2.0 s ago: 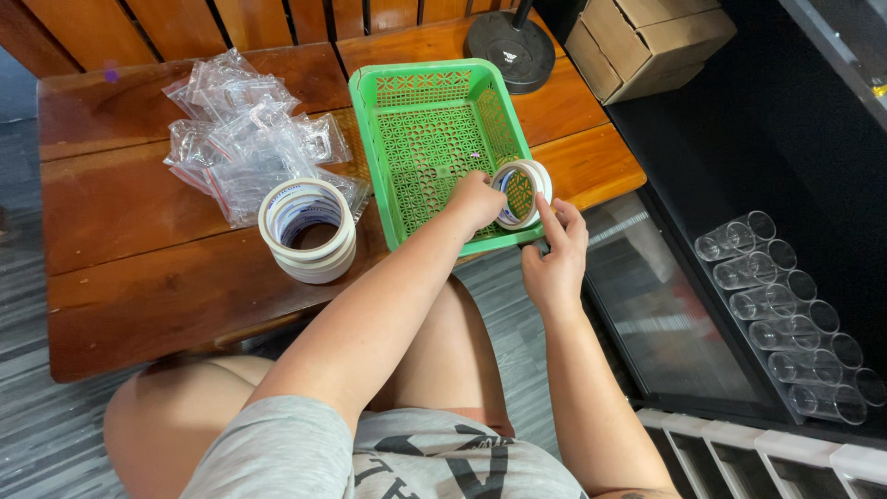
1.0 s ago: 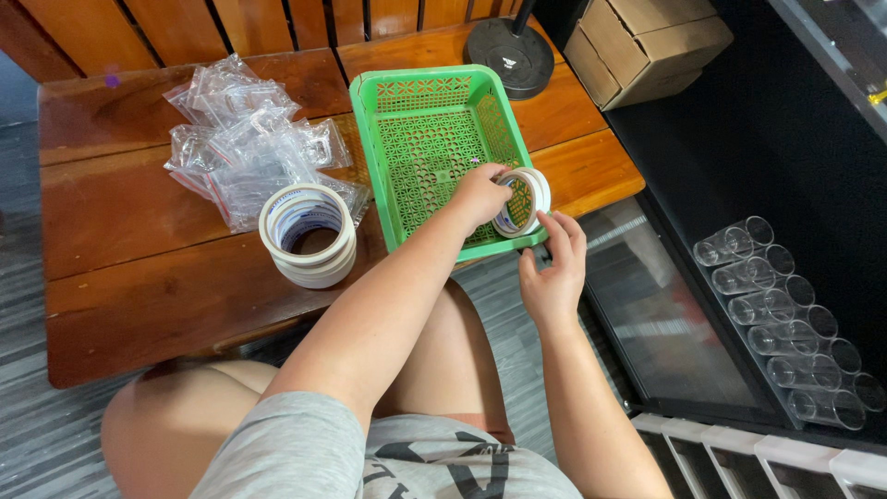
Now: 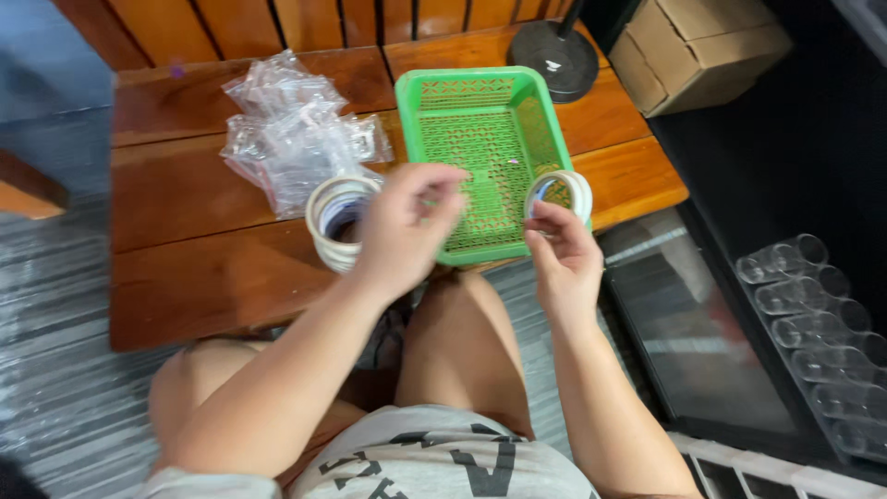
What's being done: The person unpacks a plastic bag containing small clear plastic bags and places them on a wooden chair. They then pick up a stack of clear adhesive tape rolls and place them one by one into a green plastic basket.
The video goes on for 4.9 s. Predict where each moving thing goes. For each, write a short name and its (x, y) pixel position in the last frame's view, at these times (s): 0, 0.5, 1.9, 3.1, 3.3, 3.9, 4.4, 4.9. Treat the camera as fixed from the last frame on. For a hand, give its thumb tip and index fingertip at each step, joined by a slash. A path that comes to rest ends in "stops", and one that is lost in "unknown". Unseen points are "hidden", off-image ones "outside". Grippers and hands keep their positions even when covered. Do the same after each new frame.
white tape roll: (342, 211) (342, 211) (352, 217) (362, 210) (395, 203) (525, 192) (543, 200) (544, 202)
left hand: (459, 197)/(460, 174) (293, 221)/(288, 198) (317, 227)/(307, 200) (333, 223)/(317, 201) (364, 217)/(349, 186) (501, 198)/(493, 157) (529, 201)/(527, 178) (534, 197)/(527, 171)
right hand: (529, 233)/(540, 204) (398, 238)/(403, 208) (393, 245)/(394, 208) (406, 242)/(409, 207) (434, 241)/(442, 203) (540, 256)/(567, 215) (549, 270)/(570, 222) (546, 272)/(569, 221)

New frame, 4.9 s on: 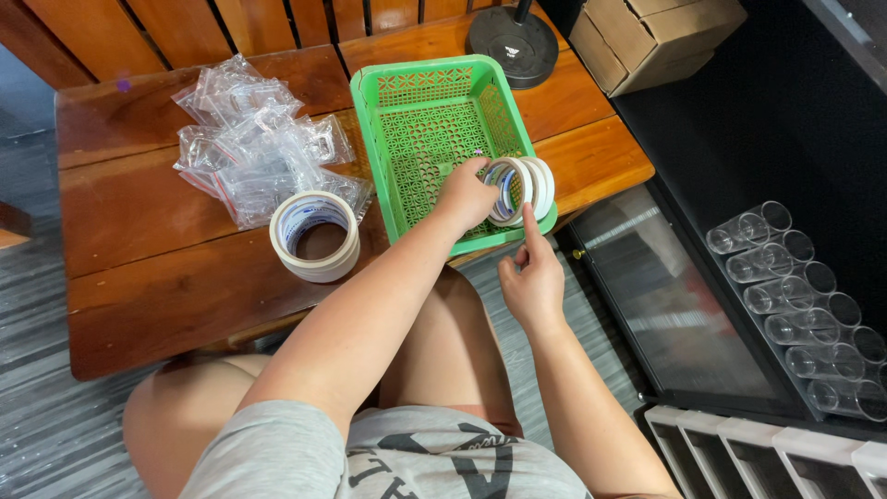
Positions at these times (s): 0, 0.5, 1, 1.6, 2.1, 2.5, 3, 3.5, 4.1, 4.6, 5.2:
left hand: (495, 187)/(487, 162) (503, 193)/(492, 166) (505, 194)/(493, 168) (452, 204)/(449, 166) (254, 228)/(242, 204) (275, 236)/(258, 209) (275, 237)/(265, 210) (274, 235)/(265, 209) (275, 237)/(260, 218) stops
right hand: (511, 262)/(529, 209) (511, 262)/(533, 209) (509, 261)/(533, 209) (500, 244)/(517, 205) (371, 253)/(376, 212) (345, 253)/(350, 214) (348, 252)/(348, 219) (346, 253)/(343, 218) (345, 257)/(345, 219) (340, 259)/(351, 221) (343, 260)/(352, 222)

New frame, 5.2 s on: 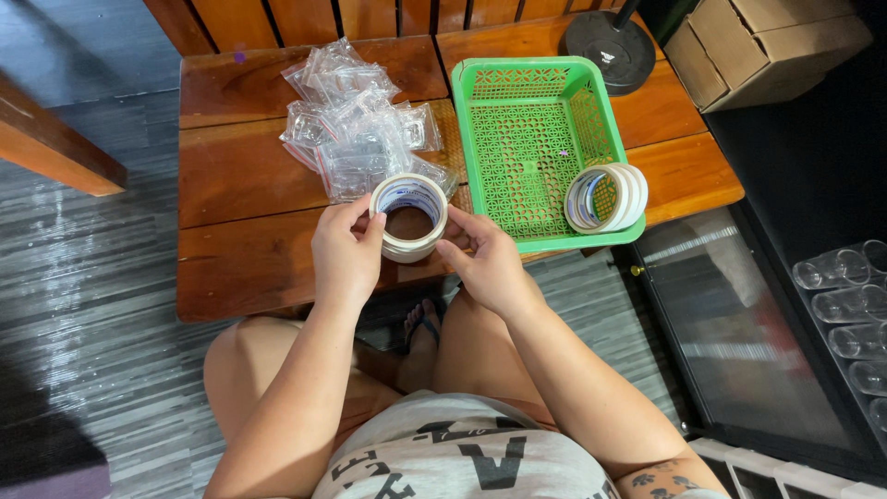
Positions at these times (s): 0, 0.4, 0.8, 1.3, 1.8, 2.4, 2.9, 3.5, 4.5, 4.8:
white tape roll: (409, 211) (409, 208) (461, 192) (567, 188) (582, 195) stops
white tape roll: hidden hidden (430, 215) (430, 215) (430, 215) (430, 215) (430, 215) (430, 215) (402, 218) (399, 215)
left hand: (379, 213)/(368, 198) (383, 214)/(366, 192) (433, 203)/(421, 169) (538, 192)/(538, 161) (569, 190)/(571, 170) (575, 193)/(573, 178) (579, 195)/(573, 177) (519, 164)/(514, 135) (371, 214)/(366, 195) (373, 213)/(367, 196)
right hand: (440, 244)/(450, 208) (444, 243)/(452, 206) (494, 250)/(513, 201) (559, 268)/(603, 214) (566, 277)/(613, 219) (565, 277)/(614, 224) (563, 275)/(617, 223) (549, 258)/(577, 212) (435, 237)/(445, 206) (437, 235)/(443, 205)

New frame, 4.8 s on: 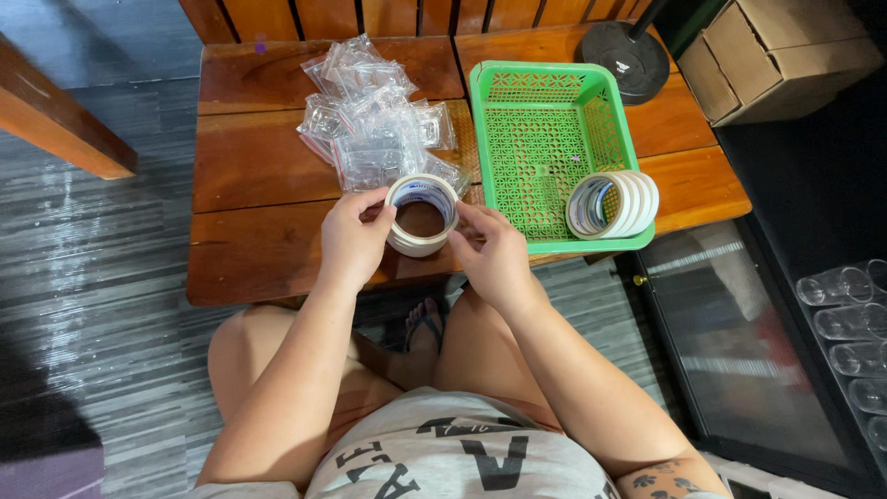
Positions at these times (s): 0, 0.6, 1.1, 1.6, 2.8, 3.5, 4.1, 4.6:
white tape roll: (421, 209) (420, 209) (419, 210) (420, 209) (420, 210) (421, 207) (537, 189) (583, 196)
left hand: (390, 207)/(385, 190) (389, 209)/(381, 190) (390, 210)/(381, 192) (391, 210)/(383, 191) (391, 210)/(381, 199) (388, 207)/(380, 194) (502, 180)/(504, 158) (563, 188)/(568, 166)
right hand: (453, 233)/(460, 202) (448, 235)/(458, 205) (447, 243)/(461, 206) (446, 244)/(456, 205) (444, 250)/(459, 212) (446, 248)/(459, 210) (546, 258)/(579, 211) (566, 275)/(607, 225)

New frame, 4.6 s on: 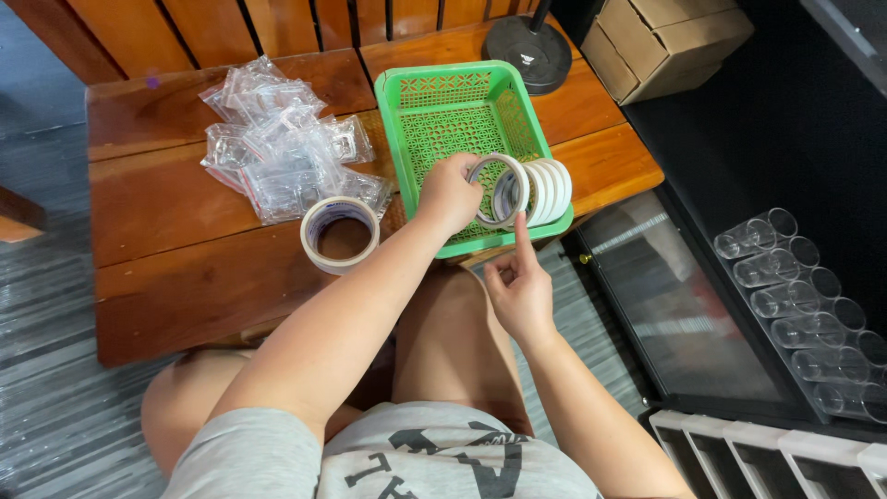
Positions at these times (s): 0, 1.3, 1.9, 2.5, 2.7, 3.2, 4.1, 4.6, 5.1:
white tape roll: (496, 190) (509, 198) stops
left hand: (478, 185)/(480, 163) (498, 192)/(495, 170) (493, 187)/(479, 162) (285, 213)/(275, 196) (292, 229)/(285, 211) (301, 232)/(297, 216) stops
right hand: (491, 269)/(521, 216) (487, 271)/(529, 220) (490, 265)/(519, 220) (372, 286)/(390, 231) (361, 278)/(380, 229) (361, 274)/(379, 227) (365, 271)/(380, 231) (363, 274)/(378, 226) (365, 279)/(378, 229)

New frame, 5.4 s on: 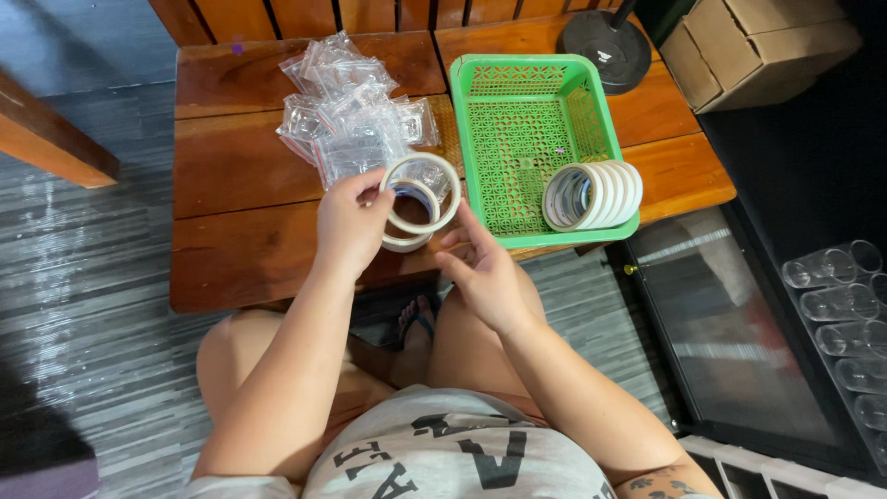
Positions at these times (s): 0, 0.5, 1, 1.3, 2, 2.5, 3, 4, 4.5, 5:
white tape roll: (420, 193) (533, 179) (561, 195) stops
left hand: (392, 194)/(386, 175) (503, 176)/(505, 146) (543, 191)/(552, 171) (549, 192)/(554, 173) (558, 192)/(553, 171) (555, 186)/(542, 157) (379, 183)/(371, 162) (367, 217)/(364, 201) stops
right hand: (439, 256)/(463, 204) (536, 255)/(571, 201) (552, 277)/(588, 218) (551, 277)/(590, 219) (552, 276)/(593, 221) (547, 268)/(592, 214) (478, 267)/(479, 230) (425, 246)/(437, 211) stops

